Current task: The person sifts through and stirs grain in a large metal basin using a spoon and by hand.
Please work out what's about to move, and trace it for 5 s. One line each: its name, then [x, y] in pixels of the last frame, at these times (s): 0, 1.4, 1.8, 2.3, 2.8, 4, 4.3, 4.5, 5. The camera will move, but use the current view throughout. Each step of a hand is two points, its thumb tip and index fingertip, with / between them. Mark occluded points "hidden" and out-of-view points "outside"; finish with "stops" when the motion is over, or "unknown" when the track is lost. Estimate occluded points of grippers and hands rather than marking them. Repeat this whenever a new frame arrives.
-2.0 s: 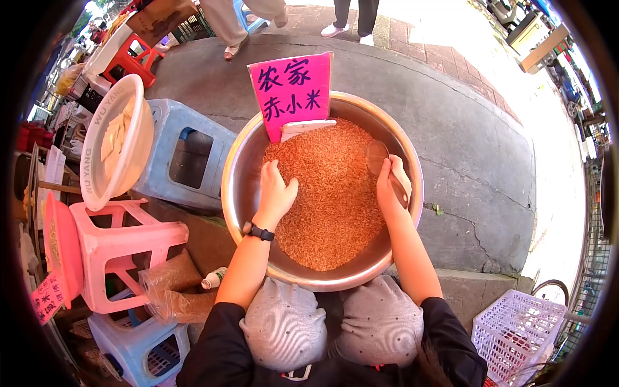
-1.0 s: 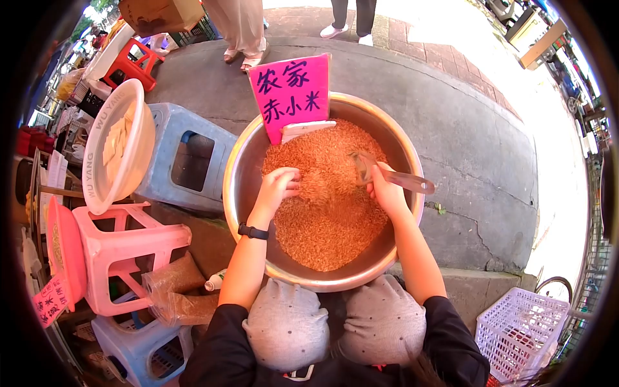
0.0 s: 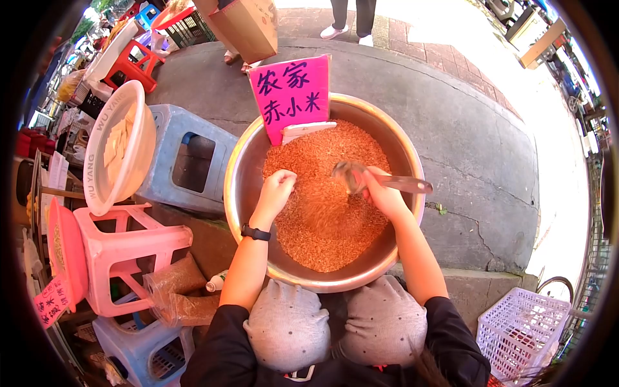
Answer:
metal serving spoon: [377, 180] [383, 177] [370, 189] [382, 175] [362, 190] [371, 177] [364, 191] [366, 198] [365, 208]
left hand: [294, 179]/[296, 178] [287, 180]/[279, 177] [302, 192]/[300, 195] [291, 182]/[273, 170] [306, 194]/[305, 174] [297, 186]/[286, 180] [307, 188]/[306, 180] [312, 201]/[309, 206] [322, 225]/[311, 232]
right hand: [367, 175]/[361, 179] [381, 166]/[380, 168] [359, 180]/[360, 181] [383, 167]/[387, 160] [356, 181]/[355, 170] [370, 175]/[371, 169] [353, 187]/[347, 179] [349, 201]/[340, 195] [354, 224]/[339, 225]

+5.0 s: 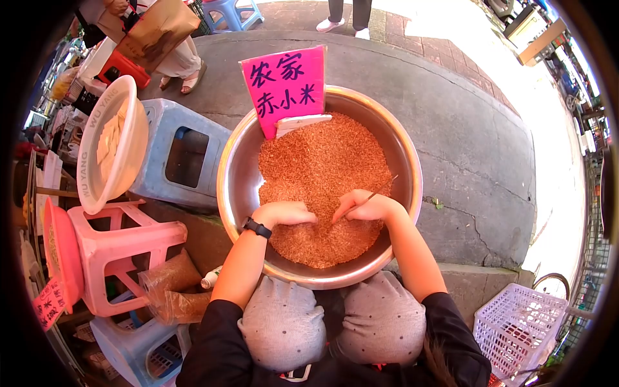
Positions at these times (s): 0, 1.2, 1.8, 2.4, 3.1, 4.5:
metal serving spoon: [361, 203] [364, 178] [359, 181] [348, 188] [384, 162] [366, 164]
left hand: [317, 221]/[306, 227] [285, 186]/[278, 195] [290, 199]/[281, 205] [301, 205]/[297, 210] [285, 193]/[274, 198] [287, 189]/[280, 187]
right hand: [350, 219]/[335, 221] [367, 176]/[369, 176] [368, 189]/[371, 191] [361, 201]/[365, 203] [376, 169]/[380, 172] [368, 171]/[372, 171]

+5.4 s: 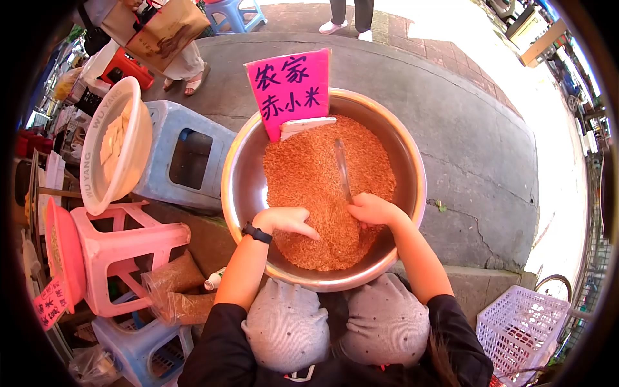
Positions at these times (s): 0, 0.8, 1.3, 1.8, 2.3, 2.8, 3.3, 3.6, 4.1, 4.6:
metal serving spoon: [346, 189] [357, 181] [370, 166] [361, 182] [371, 172] [381, 161] [349, 195] [390, 158] [358, 173] [358, 177]
left hand: [318, 235]/[308, 229] [297, 214]/[287, 218] [314, 196]/[318, 192] [305, 205]/[293, 211] [290, 183]/[287, 181] [301, 179]/[302, 177] [307, 206]/[299, 217] [285, 174]/[284, 173] [308, 197]/[309, 200] [302, 202]/[291, 208]
right hand: [351, 208]/[357, 218] [364, 200]/[368, 201] [357, 178]/[356, 189] [360, 195]/[365, 201] [366, 182]/[367, 190] [366, 168]/[361, 179] [351, 212]/[357, 212] [376, 161]/[372, 165] [351, 186]/[354, 190] [355, 191]/[360, 191]

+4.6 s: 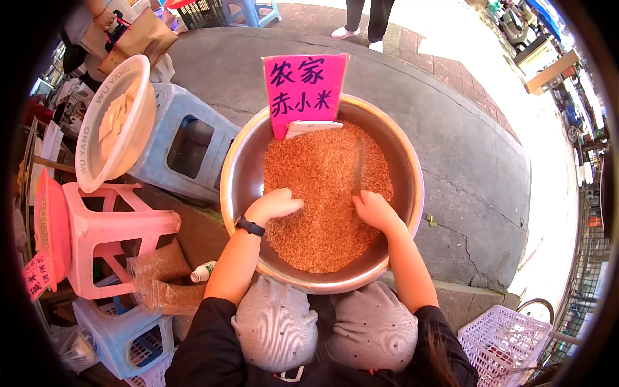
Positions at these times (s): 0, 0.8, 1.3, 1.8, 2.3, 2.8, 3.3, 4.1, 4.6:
metal serving spoon: [358, 184] [345, 197] [364, 182] [360, 178] [373, 174] [386, 171] [372, 174] [387, 171] [375, 170]
left hand: [301, 203]/[288, 208] [302, 205]/[292, 211] [296, 192]/[290, 205] [313, 193]/[312, 202] [297, 200]/[284, 208] [288, 176]/[290, 178] [307, 183]/[316, 175] [292, 176]/[292, 171] [303, 184]/[282, 163]
right hand: [354, 197]/[358, 198] [346, 211]/[350, 219] [359, 191]/[362, 198] [348, 187]/[345, 198] [367, 181]/[369, 183] [375, 175]/[375, 174] [355, 180]/[350, 189] [370, 174]/[365, 178] [379, 174]/[380, 166]

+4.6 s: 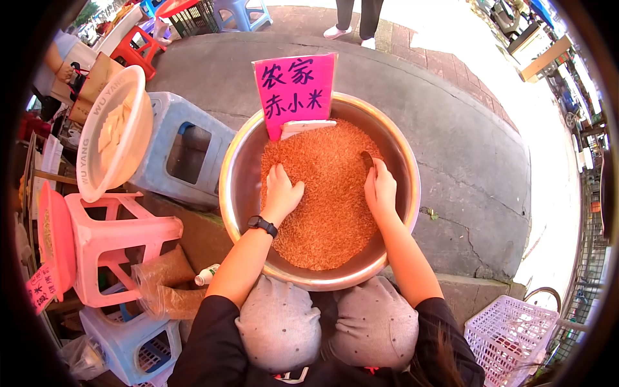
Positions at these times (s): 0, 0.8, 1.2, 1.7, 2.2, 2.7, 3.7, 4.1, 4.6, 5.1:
metal serving spoon: [370, 165] [366, 184] [366, 201] [370, 171] [366, 203] [364, 260] [373, 153] [372, 172] [375, 168] [373, 162]
left hand: [299, 183]/[278, 164] [293, 180]/[275, 166] [290, 184]/[290, 199] [288, 173]/[278, 174] [294, 200]/[294, 211] [291, 265]/[288, 264] [278, 152]/[268, 144] [289, 157]/[283, 153] [282, 159]/[279, 164] [309, 180]/[311, 173]
right hand: [374, 169]/[375, 161] [367, 178]/[368, 165] [346, 207]/[341, 200] [374, 172]/[376, 167] [351, 203]/[347, 198] [353, 255]/[345, 245] [374, 154]/[378, 151] [358, 155]/[358, 147] [364, 157]/[363, 158] [364, 152]/[367, 155]

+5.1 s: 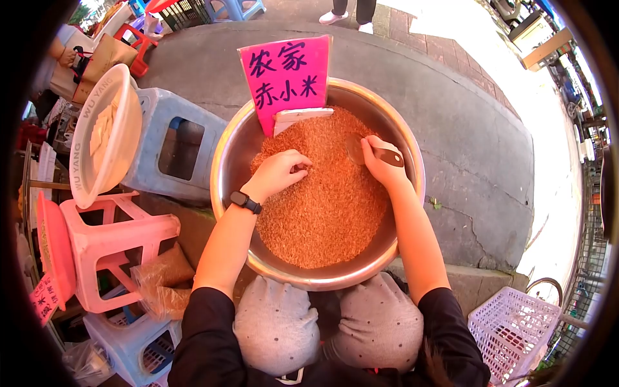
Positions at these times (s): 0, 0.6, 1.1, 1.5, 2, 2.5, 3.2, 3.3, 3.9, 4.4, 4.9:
metal serving spoon: [374, 153] [374, 152] [375, 151] [374, 152] [374, 152] [375, 155] [377, 160] [375, 166] [370, 165] [365, 176] [367, 175]
left hand: [306, 173]/[307, 166] [303, 163]/[301, 165] [287, 151]/[279, 159] [239, 125]/[245, 132] [191, 134]/[198, 128] [286, 165]/[277, 153] [267, 147]/[262, 138] [275, 150]/[267, 136] [289, 181]/[296, 185] [305, 162]/[300, 142] [274, 159]/[268, 163]
right hand: [365, 142]/[368, 146] [364, 142]/[366, 143] [364, 142]/[365, 143] [364, 142]/[366, 143] [364, 142]/[366, 143] [370, 137]/[374, 141] [375, 140]/[378, 143] [371, 143]/[376, 144] [348, 172]/[347, 175] [350, 152]/[352, 146] [354, 205]/[356, 209]

